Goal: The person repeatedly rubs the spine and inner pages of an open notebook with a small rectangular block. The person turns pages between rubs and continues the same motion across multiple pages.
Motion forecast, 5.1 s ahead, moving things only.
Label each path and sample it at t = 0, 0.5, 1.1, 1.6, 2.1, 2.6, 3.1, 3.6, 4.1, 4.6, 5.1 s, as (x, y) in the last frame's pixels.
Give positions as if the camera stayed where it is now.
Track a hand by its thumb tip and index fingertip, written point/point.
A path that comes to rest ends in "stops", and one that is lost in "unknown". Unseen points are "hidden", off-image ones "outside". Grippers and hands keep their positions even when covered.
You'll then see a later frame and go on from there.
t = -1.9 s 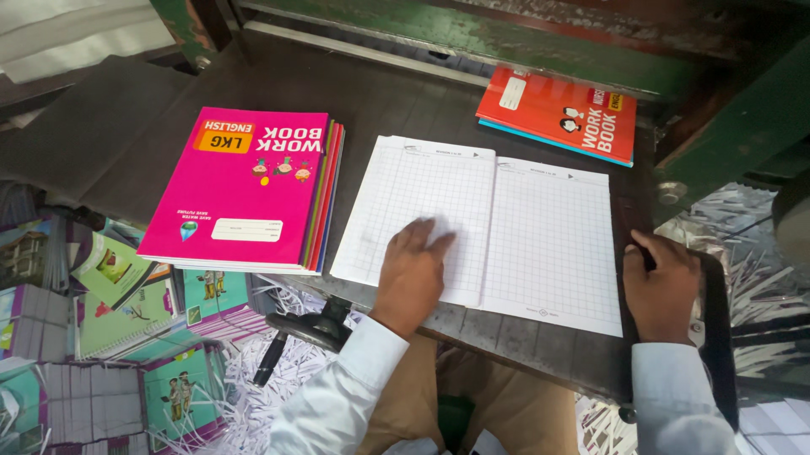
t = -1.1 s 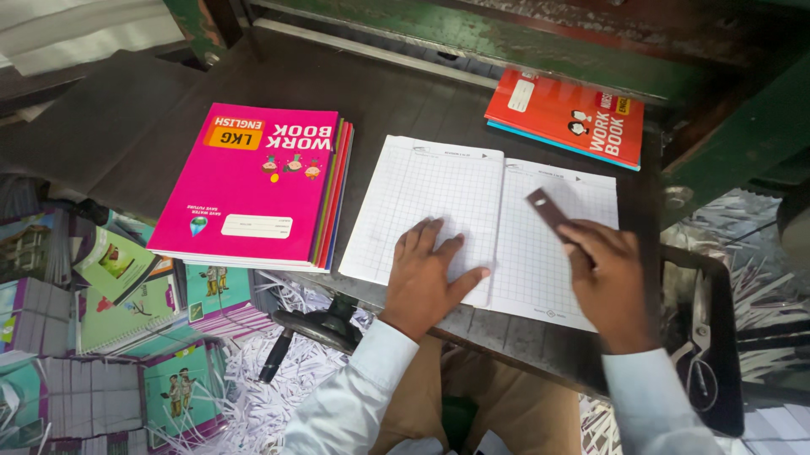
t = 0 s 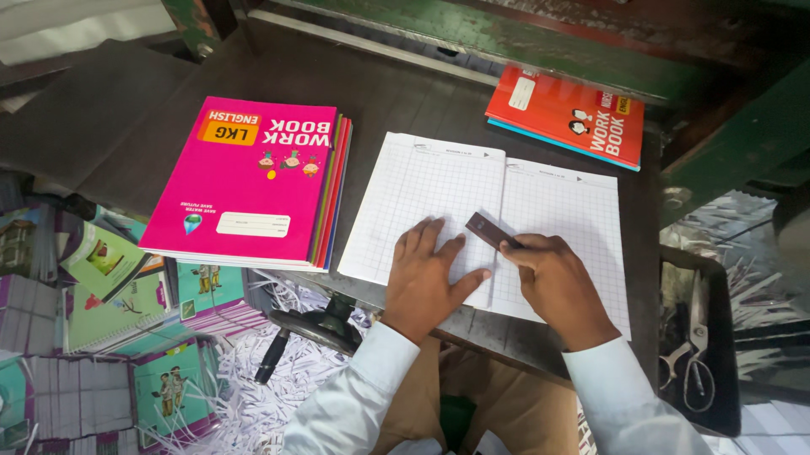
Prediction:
dark brown rectangular block: (494, 235) (492, 225) (495, 205) (496, 188) (498, 172) (502, 161) (502, 149) (502, 156) (491, 181) (486, 193) (486, 215)
left hand: (486, 274)/(459, 238) (485, 273)/(459, 236) (473, 261)/(460, 235) (449, 269)/(460, 236) (449, 265)/(461, 233) (451, 268)/(462, 237) (452, 267)/(462, 235) (451, 269)/(461, 237) (451, 271)/(461, 239) (449, 267)/(460, 236) (450, 269)/(443, 227)
right hand: (519, 261)/(502, 246) (519, 251)/(501, 236) (520, 229)/(503, 218) (521, 208)/(505, 201) (522, 191)/(507, 187) (520, 176)/(511, 175) (513, 159)/(510, 164) (514, 170)/(508, 167) (515, 199)/(503, 177) (514, 211)/(495, 193) (515, 234)/(494, 214)

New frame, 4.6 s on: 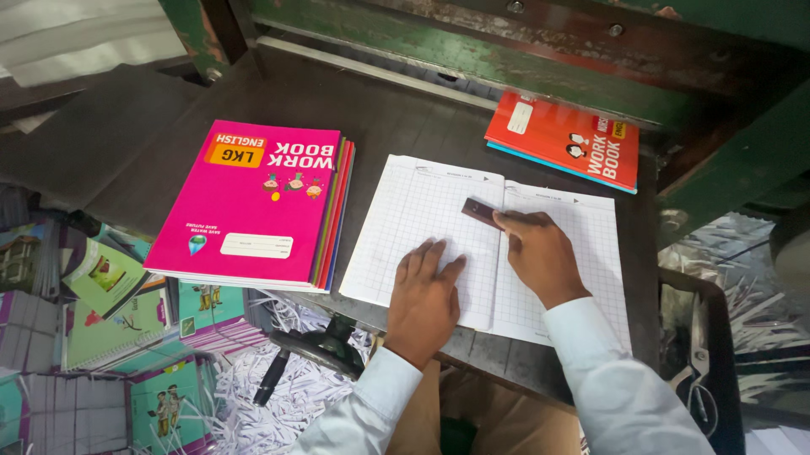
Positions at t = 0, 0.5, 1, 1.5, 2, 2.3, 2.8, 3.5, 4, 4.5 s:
dark brown rectangular block: (487, 215) (486, 238) (485, 260) (484, 275) (482, 294) (484, 312) (486, 332) (540, 281) (625, 244) (635, 253)
left hand: (449, 289)/(461, 258) (451, 291)/(444, 249) (445, 294)/(445, 250) (444, 292)/(447, 250) (446, 288)/(444, 249) (446, 296)/(444, 251) (440, 289)/(443, 250) (441, 288)/(444, 249) (439, 290)/(446, 251) (451, 296)/(465, 262)
right hand: (515, 233)/(496, 215) (516, 256)/(494, 237) (514, 277)/(494, 258) (517, 288)/(495, 274) (522, 309)/(495, 289) (522, 325)/(495, 306) (538, 345)/(497, 323) (568, 307)/(552, 282) (628, 264)/(641, 241) (631, 263)/(634, 255)

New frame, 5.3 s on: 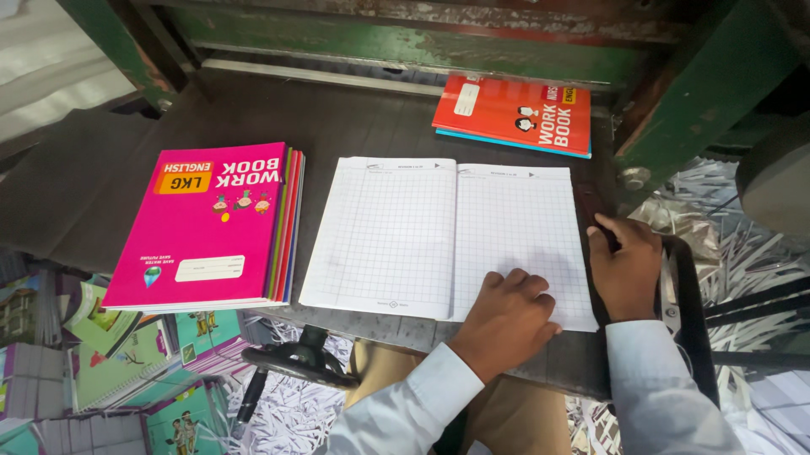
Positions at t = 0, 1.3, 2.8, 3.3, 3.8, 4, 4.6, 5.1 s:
left hand: (554, 332)/(539, 318) (554, 295)/(545, 300) (386, 258)/(385, 239) (351, 270)/(346, 256) (348, 280)/(346, 266) (348, 284)/(350, 270) (346, 275)/(350, 255) (350, 274)/(357, 264)
right hand: (594, 231)/(599, 218) (594, 231)/(600, 216) (591, 233)/(598, 218) (592, 234)/(597, 220) (574, 235)/(597, 220) (547, 252)/(594, 219) stops

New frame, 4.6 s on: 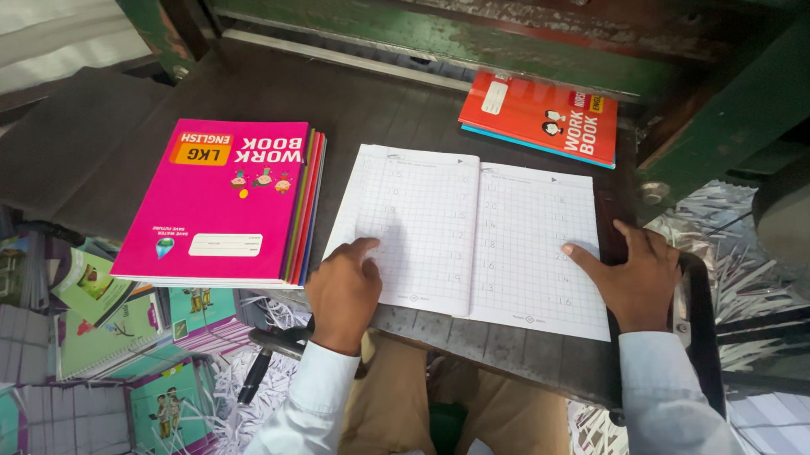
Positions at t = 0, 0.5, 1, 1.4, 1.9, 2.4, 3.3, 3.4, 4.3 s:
dark brown rectangular block: (614, 227) (614, 227) (614, 227) (614, 227) (614, 227) (622, 213) (468, 238) (463, 244) (466, 215)
left hand: (367, 261)/(373, 241) (371, 260)/(378, 251) (408, 268)/(385, 257) (427, 271)/(448, 243) (471, 293)/(444, 244) (471, 294)/(444, 243) (472, 295)/(437, 254) (471, 295)/(434, 255) (470, 297)/(433, 260)
right hand: (568, 256)/(617, 226) (569, 254)/(618, 229) (568, 256)/(618, 228) (567, 254)/(617, 229) (588, 242)/(616, 231) (628, 229)/(630, 209) (503, 260)/(477, 237) (496, 264)/(471, 244) (493, 233)/(471, 222)

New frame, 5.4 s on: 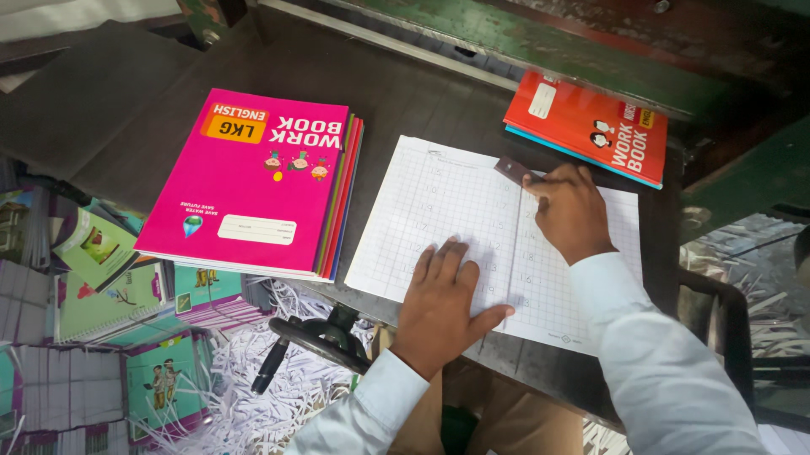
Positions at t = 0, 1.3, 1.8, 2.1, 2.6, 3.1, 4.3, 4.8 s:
dark brown rectangular block: (520, 176) (514, 188) (510, 211) (508, 228) (502, 255) (497, 281) (492, 323) (492, 326)
left hand: (509, 311)/(472, 266) (495, 330)/(470, 265) (495, 332)/(469, 266) (495, 332)/(467, 272) (493, 332)/(463, 275) (495, 331)/(461, 276) (486, 333)/(459, 271) (472, 334)/(466, 294)
right hand: (542, 193)/(525, 185) (546, 204)/(525, 189) (543, 227)/(521, 212) (542, 244)/(518, 226) (536, 270)/(513, 253) (537, 299)/(509, 278) (545, 349)/(503, 319) (544, 354)/(503, 322)

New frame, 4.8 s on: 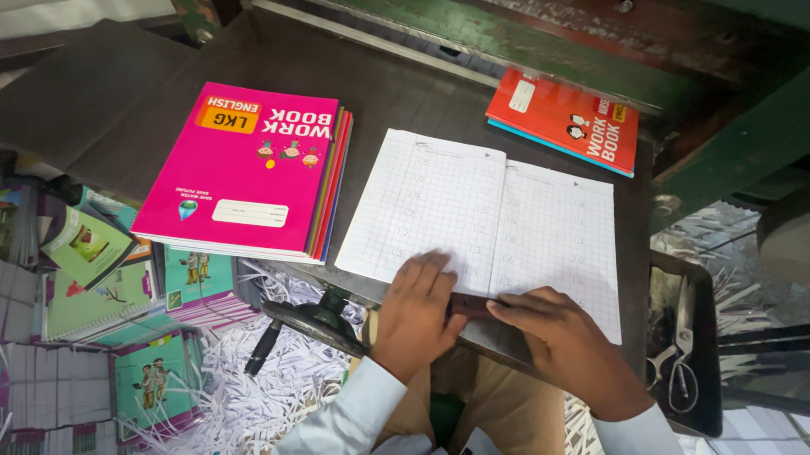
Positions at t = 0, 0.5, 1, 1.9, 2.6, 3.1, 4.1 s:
dark brown rectangular block: (478, 306) (501, 304) (617, 237) (624, 238) (627, 237) (652, 238) (657, 238)
left hand: (460, 315)/(454, 276) (473, 311)/(459, 290) (485, 321)/(461, 303) (591, 345)/(578, 321) (587, 310)/(577, 313) (584, 308)/(575, 314) (589, 305)/(577, 305)
right hand: (528, 331)/(489, 302) (537, 323)/(515, 302) (622, 255)/(627, 231) (630, 257)/(642, 232) (635, 258)/(651, 233) (658, 258)/(673, 234) (656, 260)/(675, 233)

